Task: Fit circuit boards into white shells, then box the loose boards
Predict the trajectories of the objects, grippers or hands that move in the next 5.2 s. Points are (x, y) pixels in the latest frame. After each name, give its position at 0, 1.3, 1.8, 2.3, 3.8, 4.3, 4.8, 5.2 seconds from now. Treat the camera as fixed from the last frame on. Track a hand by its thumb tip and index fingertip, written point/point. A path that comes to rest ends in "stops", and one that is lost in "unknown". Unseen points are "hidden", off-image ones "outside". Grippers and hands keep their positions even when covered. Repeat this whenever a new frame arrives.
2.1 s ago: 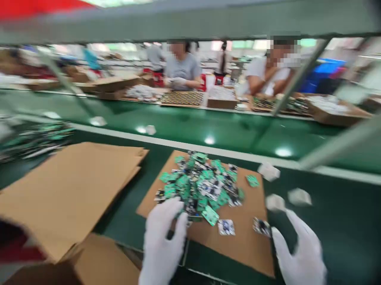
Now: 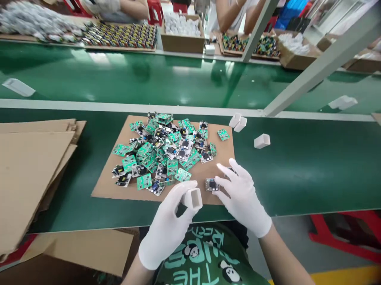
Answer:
white plastic shell: (192, 199) (202, 208) (202, 210) (210, 208) (209, 220) (198, 218) (207, 212) (205, 209)
circuit board with black components: (212, 185) (212, 212) (208, 216) hidden (212, 220) (206, 217) hidden hidden
left hand: (194, 201)/(194, 184) (201, 211)/(208, 196) (202, 213)/(207, 201) (209, 211)/(207, 194) (207, 216)/(210, 205) (207, 220)/(206, 204) (219, 215)/(210, 191) (218, 213)/(208, 190)
right hand: (218, 185)/(215, 181) (227, 213)/(222, 215) (215, 221)/(209, 207) (216, 211)/(214, 199) (209, 231)/(215, 214) (208, 222)/(207, 214) (214, 208)/(200, 206) (214, 205)/(200, 205)

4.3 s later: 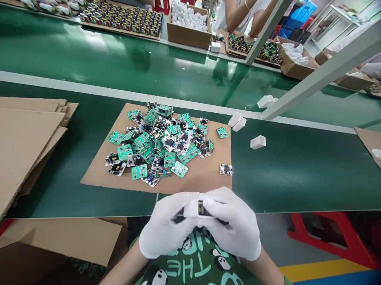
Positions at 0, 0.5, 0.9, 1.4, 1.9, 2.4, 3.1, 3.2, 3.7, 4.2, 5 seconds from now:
white plastic shell: (195, 209) (203, 203) (201, 200) (246, 132) (252, 100) (247, 99) (234, 96) stops
white plastic shell: hidden (253, 94) (253, 94) (253, 94) (253, 94) (244, 95) (211, 184) (209, 185) (210, 190) (211, 191) (217, 198)
circuit board with black components: (226, 169) (226, 169) (226, 169) (226, 169) (226, 169) (226, 169) (226, 169) (229, 171) (220, 193) (215, 194) (215, 200)
left hand: (203, 212)/(202, 197) (216, 207)/(209, 183) (215, 205)/(207, 183) (205, 191)/(205, 169) (200, 184)/(205, 172) (202, 183)/(205, 170) (204, 186)/(210, 174) (201, 187)/(208, 173) (201, 191)/(214, 177) (202, 192)/(215, 178) (206, 198)/(223, 187)
right hand: (204, 213)/(205, 205) (212, 199)/(197, 198) (212, 197)/(198, 197) (252, 130)/(255, 124) (247, 98)/(254, 97) (238, 110)/(242, 109) (229, 174)/(228, 167) (231, 176)/(230, 171) (230, 200)/(224, 200) (227, 201)/(223, 203) (215, 201)/(210, 180)

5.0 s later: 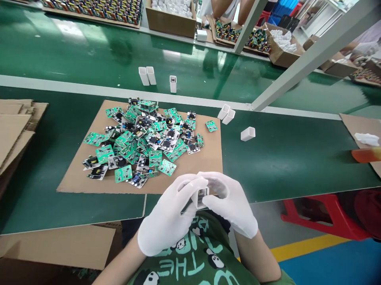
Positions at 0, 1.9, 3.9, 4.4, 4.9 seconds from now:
white plastic shell: (201, 197) (195, 204) (44, 226) (204, 186) (200, 183)
left hand: (194, 196)/(209, 184) (192, 197)/(195, 185) (130, 194)/(123, 175) (199, 184)/(195, 172) (196, 183)/(198, 171)
right hand: (202, 198)/(197, 177) (214, 193)/(209, 187) (169, 198)/(174, 191) (230, 137)/(228, 130) (226, 117)/(227, 113)

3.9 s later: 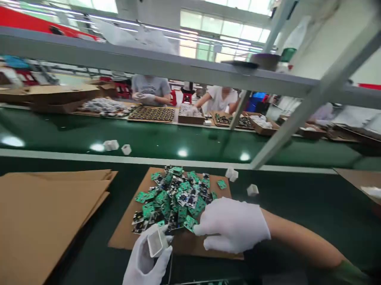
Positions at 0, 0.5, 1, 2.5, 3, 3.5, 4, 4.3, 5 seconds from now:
white plastic shell: (157, 242) (220, 238) (219, 237) (219, 237) (220, 237) (219, 237) (221, 239) (226, 249) (224, 253)
white plastic shell: (229, 173) (229, 173) (230, 174) (225, 210) stops
white plastic shell: (234, 176) (234, 176) (233, 178) (234, 210) stops
green circuit board: (221, 184) (221, 184) (221, 184) hidden hidden hidden (238, 210) (237, 249) (231, 250)
left hand: (177, 239)/(165, 225) (220, 242)/(214, 229) (216, 243)/(218, 227) (220, 244)/(220, 227) (220, 245)/(220, 227) (219, 244)/(221, 227) (220, 247)/(223, 228) (228, 256)/(231, 240) (225, 258)/(230, 247)
right hand: (203, 242)/(205, 238) (239, 195)/(236, 188) (233, 177)/(234, 174) (230, 190)/(227, 188) (239, 182)/(225, 183) (230, 184)/(229, 186) (235, 216)/(232, 205) (249, 273)/(245, 247) (242, 271)/(236, 246)

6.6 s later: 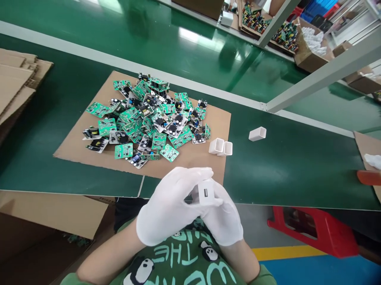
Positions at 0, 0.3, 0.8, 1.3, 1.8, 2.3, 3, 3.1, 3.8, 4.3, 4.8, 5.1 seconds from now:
white plastic shell: (206, 192) (206, 190) (205, 195) (241, 84) outside stops
white plastic shell: (216, 146) (216, 146) (216, 146) (216, 146) (219, 148) (196, 171) (189, 171) (190, 170) (197, 183) stops
green circuit board: (207, 131) (207, 131) (207, 131) (207, 131) (207, 131) (208, 134) (211, 137) (218, 133) (209, 185) (206, 184) (205, 184) (198, 184)
left hand: (215, 195)/(212, 174) (216, 197)/(208, 176) (209, 193)/(209, 171) (192, 168)/(196, 157) (217, 155)/(222, 138) (197, 176)/(200, 163) (193, 175)/(192, 162) (192, 175)/(192, 162) (195, 181)/(205, 169) (193, 180)/(205, 170) (194, 180)/(204, 171) (193, 180)/(201, 173)
right hand: (213, 190)/(202, 192) (211, 197)/(199, 200) (217, 188)/(210, 193) (243, 84)/(243, 82) (217, 127)/(213, 121) (213, 138)/(206, 137) (210, 134)/(214, 132) (217, 139)/(221, 132) (209, 196)/(220, 185) (208, 193)/(216, 185) (208, 192)/(212, 182) (198, 202)/(195, 184)

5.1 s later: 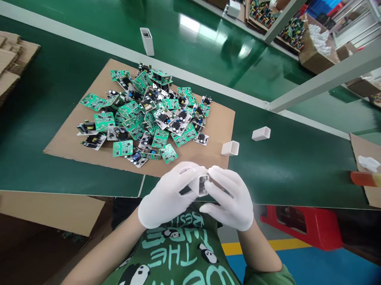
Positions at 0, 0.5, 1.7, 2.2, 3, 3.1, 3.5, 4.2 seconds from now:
white plastic shell: (199, 184) (202, 182) (199, 183) (245, 81) (238, 71) stops
white plastic shell: (230, 148) (230, 148) (230, 148) (230, 148) (190, 172) (189, 173) (196, 178) (197, 182)
circuit board with black components: (202, 139) (202, 139) (202, 139) (202, 139) (202, 140) (209, 143) (223, 185) (211, 186)
left hand: (197, 180)/(206, 174) (191, 179)/(206, 168) (216, 195)/(212, 170) (220, 173)/(224, 147) (195, 176)/(192, 161) (192, 176)/(192, 163) (193, 179)/(202, 169) (194, 180)/(205, 171)
right hand: (204, 205)/(200, 186) (197, 186)/(201, 183) (209, 185)/(191, 190) (251, 73)/(252, 73) (202, 144)/(203, 139) (211, 145)/(208, 144) (233, 189)/(227, 186) (222, 190)/(212, 189)

